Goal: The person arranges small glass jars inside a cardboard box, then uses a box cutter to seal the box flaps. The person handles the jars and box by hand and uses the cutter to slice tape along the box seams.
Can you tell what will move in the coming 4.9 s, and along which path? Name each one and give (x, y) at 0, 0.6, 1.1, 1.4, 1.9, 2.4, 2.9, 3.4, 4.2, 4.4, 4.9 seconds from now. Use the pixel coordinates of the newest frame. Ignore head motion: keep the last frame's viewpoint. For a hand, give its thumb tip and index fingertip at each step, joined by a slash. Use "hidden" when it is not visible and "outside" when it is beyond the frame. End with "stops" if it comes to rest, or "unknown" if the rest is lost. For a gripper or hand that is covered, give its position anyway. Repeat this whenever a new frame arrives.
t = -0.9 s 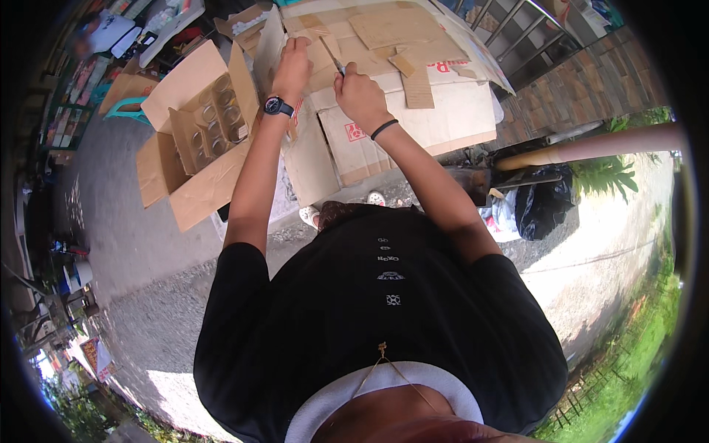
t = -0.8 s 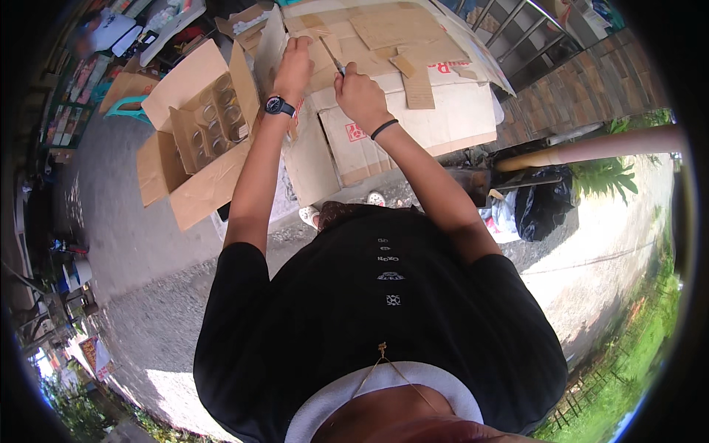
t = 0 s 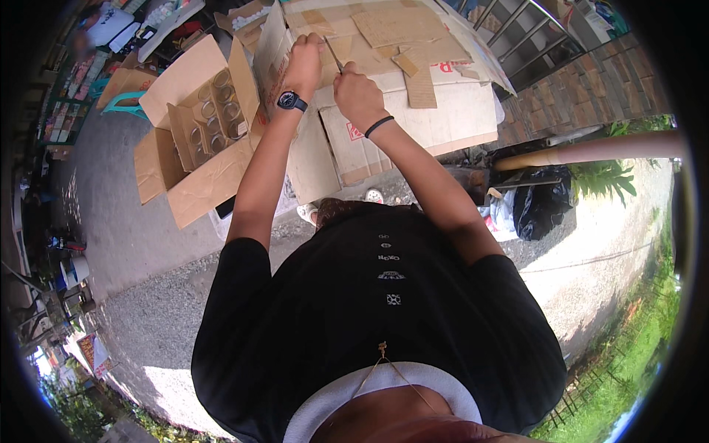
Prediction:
dark-handled cutting tool: (337, 61) (337, 73) (351, 60) (427, 42) (405, 22) (407, 39) (360, 51) (352, 57) (348, 54) (351, 55) (348, 65)
small cardboard rectangle: (404, 64) (404, 64) (404, 64) (407, 61) (379, 46) (382, 49) (371, 47) stops
short cardboard strip: (340, 49) (341, 53) (326, 48) (354, 43) (364, 21) (353, 26) (336, 35) stops
left hand: (316, 49)/(319, 43) (315, 47)/(321, 40) (307, 33)/(309, 27) (350, 34)/(358, 29) (353, 20)/(349, 5) (376, 50)/(376, 28) (308, 62)/(324, 45) (310, 60)/(332, 36) (318, 63)/(335, 44) (331, 54)/(338, 42) (337, 51)/(339, 49)
right hand: (337, 77)/(350, 79) (343, 90)/(351, 87) (356, 71)/(367, 80) (408, 66)/(432, 59) (386, 54)/(417, 43) (394, 70)/(418, 52) (361, 65)/(377, 72) (353, 71)/(369, 78) (346, 67)/(363, 71) (348, 65)/(364, 69) (346, 78)/(362, 80)

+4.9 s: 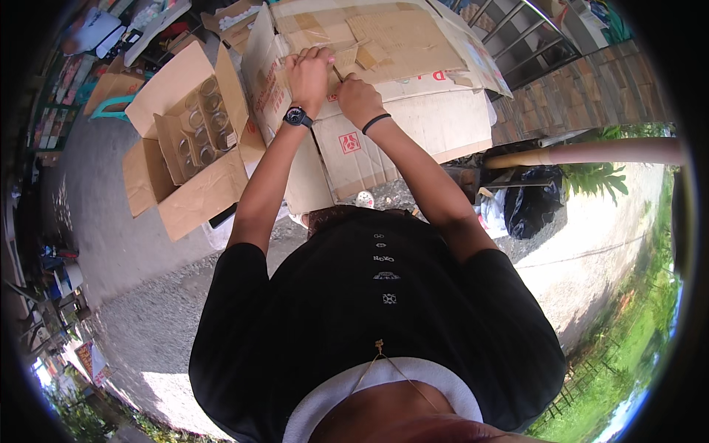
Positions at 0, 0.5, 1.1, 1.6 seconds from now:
dark-handled cutting tool: (338, 73) (352, 60) (326, 73) (323, 70)
left hand: (327, 59)/(328, 57) (330, 57)/(327, 44) (307, 69)/(311, 58) (310, 65)/(308, 63)
right hand: (336, 87)/(352, 88) (351, 75)/(363, 83) (328, 90)/(344, 94) (322, 87)/(338, 91)

